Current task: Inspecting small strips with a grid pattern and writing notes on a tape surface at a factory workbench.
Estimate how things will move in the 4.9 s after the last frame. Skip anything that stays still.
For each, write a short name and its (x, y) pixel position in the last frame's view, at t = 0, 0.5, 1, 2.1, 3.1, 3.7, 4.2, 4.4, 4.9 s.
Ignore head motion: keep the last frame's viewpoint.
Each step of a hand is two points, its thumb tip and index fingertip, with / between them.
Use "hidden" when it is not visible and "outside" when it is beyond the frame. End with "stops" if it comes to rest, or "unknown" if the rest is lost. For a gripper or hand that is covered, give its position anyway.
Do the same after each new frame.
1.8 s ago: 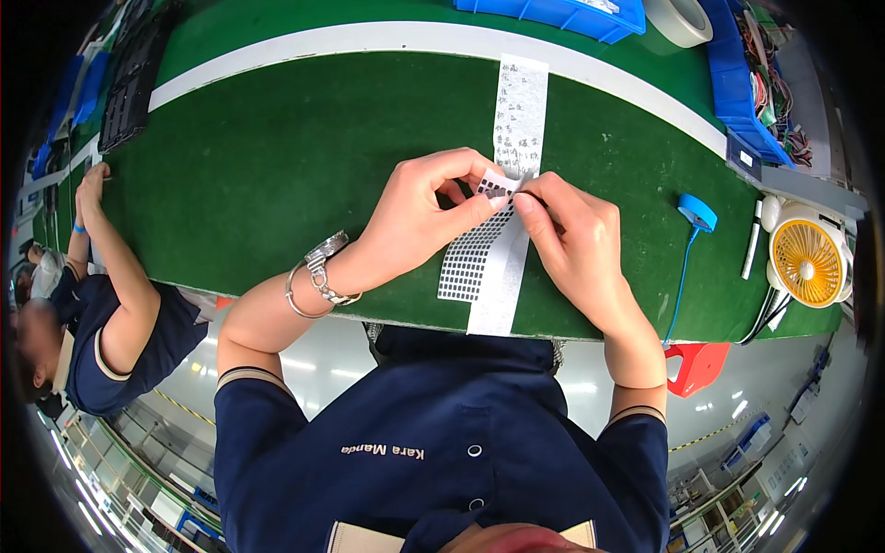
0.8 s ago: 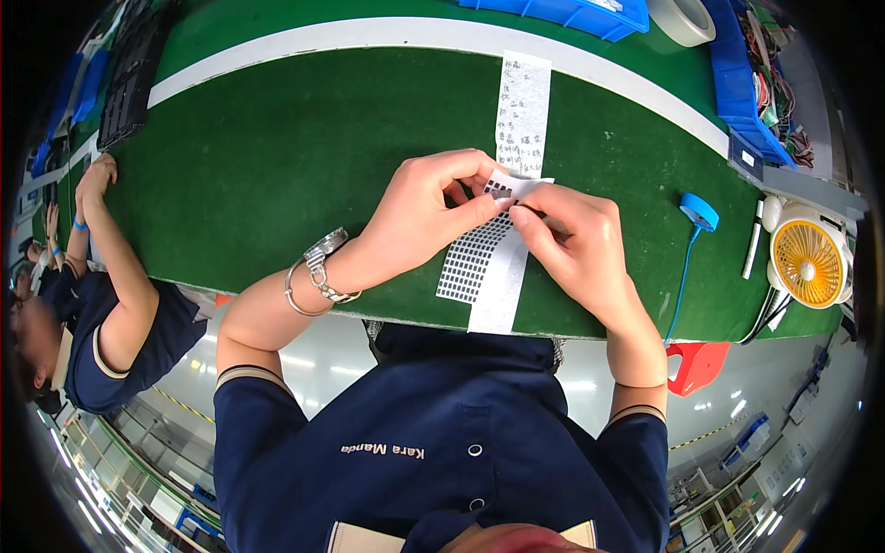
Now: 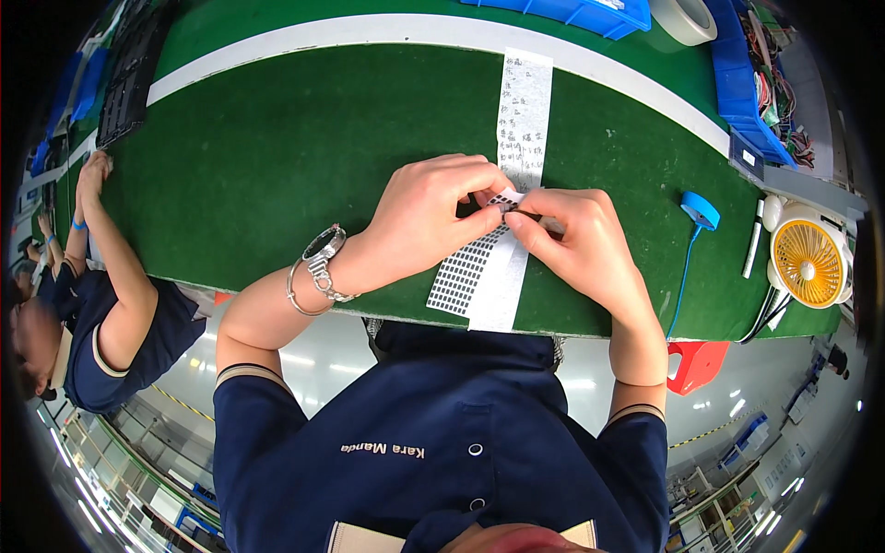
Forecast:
white sheet with black sticker grid: (480, 249) (484, 239) (485, 238) (482, 249) (491, 240) (492, 241) (495, 242) (496, 242) (505, 236)
tweezers: (542, 220) (551, 203) (546, 205) (548, 217) (550, 204) (551, 217) (553, 217) (550, 216) (555, 203)
cluster of small black stickers: (498, 207) (500, 189) (501, 191) (505, 209) (503, 195) (504, 198) (505, 205) (503, 204) (501, 191)
left hand: (492, 213)/(500, 197) (498, 196)/(501, 189) (498, 199)/(502, 189) (493, 211)/(502, 197) (495, 199)/(506, 188) (501, 202)/(503, 189) (499, 210)/(504, 194) (496, 206)/(502, 190) (496, 195)/(504, 185)
right hand: (510, 220)/(523, 221) (524, 198)/(533, 199) (520, 198)/(531, 200) (514, 220)/(527, 224) (522, 197)/(531, 198) (517, 213)/(521, 209) (518, 215)/(520, 211) (517, 208)/(522, 204) (526, 196)/(531, 194)

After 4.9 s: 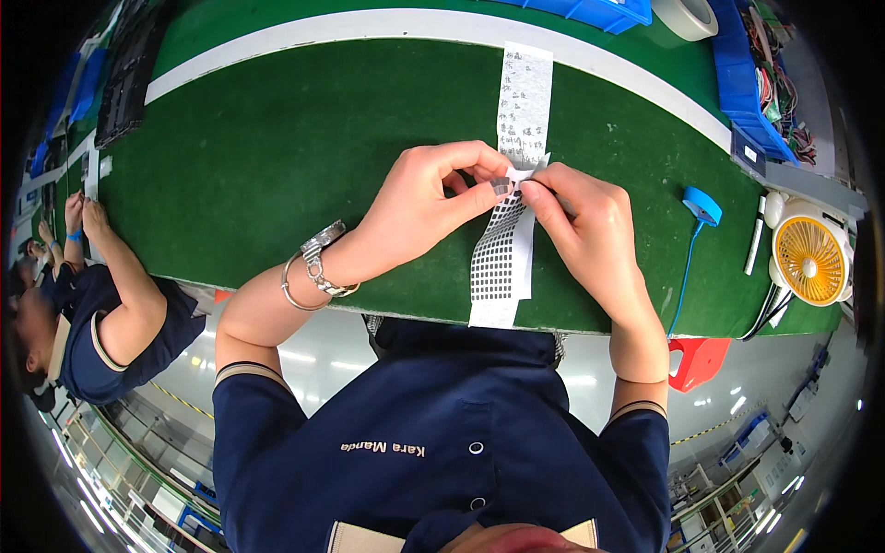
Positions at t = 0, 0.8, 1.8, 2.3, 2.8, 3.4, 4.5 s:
tweezers: (556, 198) (559, 199) (552, 204) (554, 208) (556, 210) (580, 203) (545, 197)
left hand: (495, 190)/(503, 180) (500, 191)/(505, 174) (493, 195)/(508, 151) (500, 197)/(511, 154) (501, 206)/(516, 163) (496, 190)/(508, 152) (490, 193)/(508, 156)
right hand: (526, 190)/(532, 188) (525, 189)/(530, 189) (520, 197)/(528, 196) (519, 205)/(525, 206) (519, 210)/(525, 212) (536, 189)/(542, 193) (520, 192)/(531, 194)

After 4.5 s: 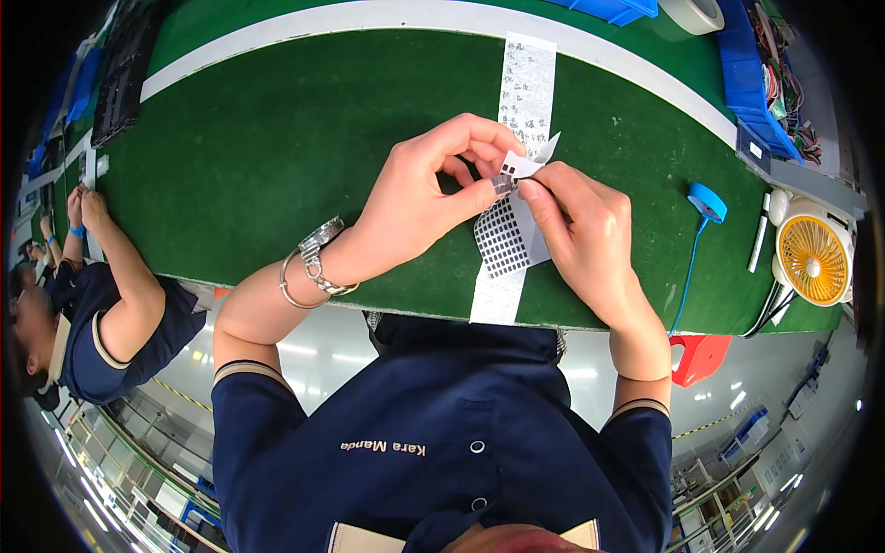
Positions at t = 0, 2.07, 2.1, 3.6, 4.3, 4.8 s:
tweezers: (549, 192) (580, 197) (579, 197) (556, 197) (554, 201) (551, 209)
right hand: (523, 186)/(534, 188) (538, 177)/(548, 181) (538, 177)/(548, 181) (524, 185)/(536, 187) (522, 189)/(532, 191) (514, 204)/(520, 201)

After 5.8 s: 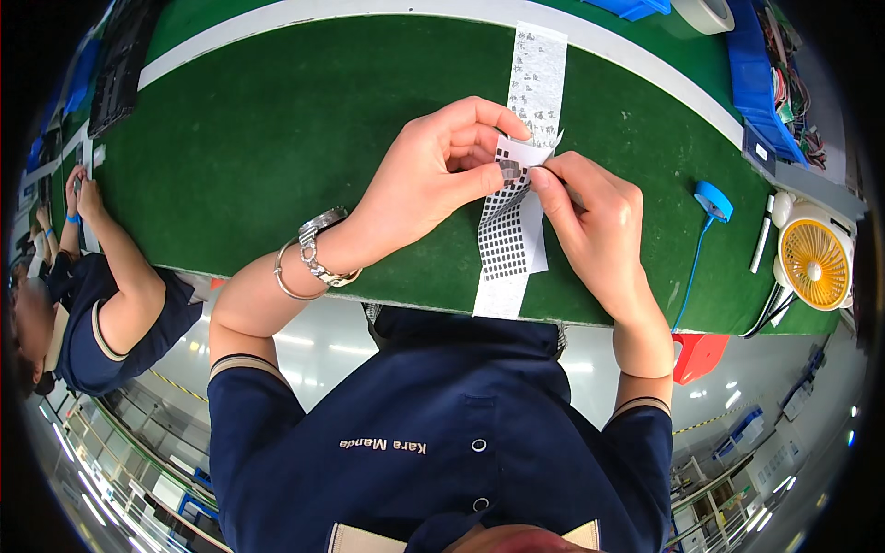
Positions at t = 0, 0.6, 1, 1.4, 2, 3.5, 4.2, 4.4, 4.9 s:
white sheet with black sticker grid: (513, 209) (510, 210) (508, 211) (509, 211) (501, 219) (497, 223) (506, 219) (514, 214) (510, 212)
tweezers: (568, 189) (564, 198) (560, 200) (582, 197) (572, 199) (575, 194) (594, 182) stops
cluster of small black stickers: (509, 170) (509, 170) (510, 172) (510, 177) (516, 186) (517, 184) (525, 188) (512, 165) (508, 167)
left hand: (502, 177)/(520, 139) (501, 177)/(519, 143) (503, 177)/(520, 143) (501, 183)/(519, 142) (502, 185)/(528, 145) (501, 187)/(527, 148) (511, 188)/(533, 149) (507, 172)/(523, 147) (498, 169)/(504, 155)
right hand: (533, 176)/(543, 176) (528, 188)/(538, 186) (523, 191)/(528, 185) (534, 178)/(543, 179) (532, 190)/(538, 184) (536, 184)/(550, 187) (558, 172)/(566, 168) (559, 169)/(567, 165) (559, 160)/(571, 152)

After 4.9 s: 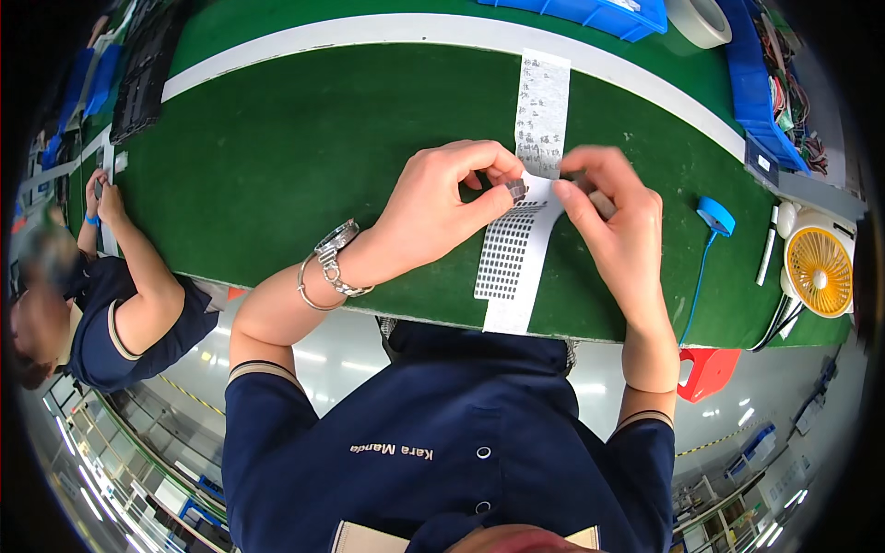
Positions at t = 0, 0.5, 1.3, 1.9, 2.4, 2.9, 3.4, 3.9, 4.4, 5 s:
white sheet with black sticker grid: (517, 232) (519, 234) (522, 241) (515, 245) (513, 246) (528, 239) (553, 187) (593, 139) (693, 147) (722, 161)
tweezers: (597, 199) (569, 210) (572, 222) (578, 219) (577, 221) (602, 194) (609, 166) (640, 138) (722, 156) hidden
cluster of small black stickers: (516, 189) (516, 191) (518, 196) (521, 205) (520, 207) (524, 193) (527, 144) (472, 113) (464, 123) (441, 92)
left hand: (506, 192)/(512, 178) (512, 195)/(515, 181) (516, 200)/(520, 194) (519, 207)/(520, 197) (516, 210)/(520, 202) (511, 197)/(525, 184) (520, 157)/(526, 146) (478, 119)/(475, 69) (468, 119)/(481, 77) (446, 89)/(481, 104)
right hand: (563, 182)/(575, 174) (539, 199)/(547, 199) (539, 205)/(550, 207) (539, 212)/(543, 219) (538, 213)/(538, 219) (568, 186)/(581, 178) (580, 174)/(587, 142) (619, 144)/(629, 156) (718, 152)/(725, 157) (682, 124)/(686, 98)

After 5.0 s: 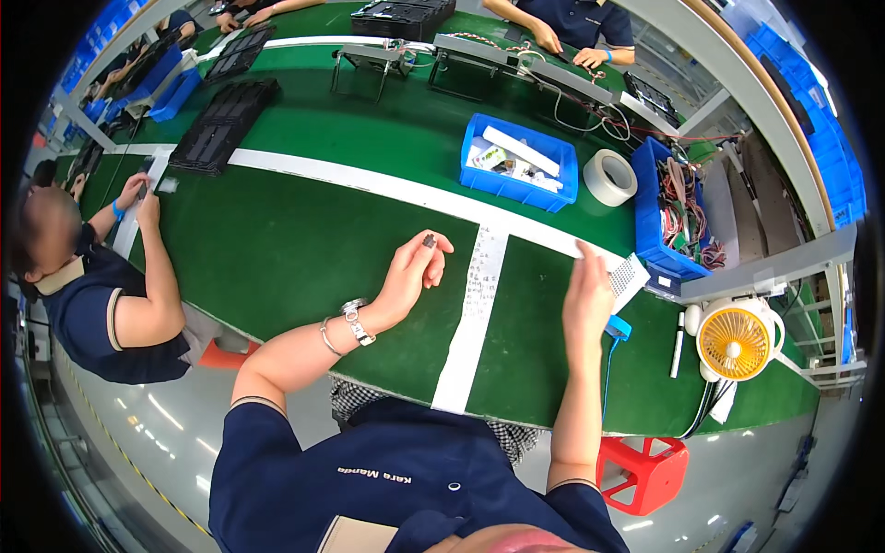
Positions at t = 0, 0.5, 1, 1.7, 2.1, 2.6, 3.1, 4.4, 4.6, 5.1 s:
tweezers: hidden hidden (555, 266) (547, 273) (542, 276) (525, 304) (525, 299) (525, 280) (526, 288) (543, 280)
cluster of small black stickers: (430, 241) (432, 237) (479, 239) (467, 248) (448, 233) (442, 222) (446, 222) (450, 223) (456, 228) (464, 240)
left hand: (434, 239)/(452, 252) (430, 232)/(449, 256) (474, 238)/(496, 268) (461, 240)/(472, 293) (448, 224)/(465, 269) (442, 213)/(465, 257) (446, 214)/(468, 259) (451, 214)/(481, 252) (459, 220)/(492, 246) (468, 230)/(473, 271)
right hand: (583, 264)/(586, 246) (530, 280)/(526, 260) (546, 274)/(539, 256) (524, 291)/(532, 257) (521, 299)/(520, 264) (511, 303)/(509, 283) (520, 295)/(508, 294) (515, 298)/(507, 281) (513, 299)/(508, 283) (525, 290)/(533, 260)

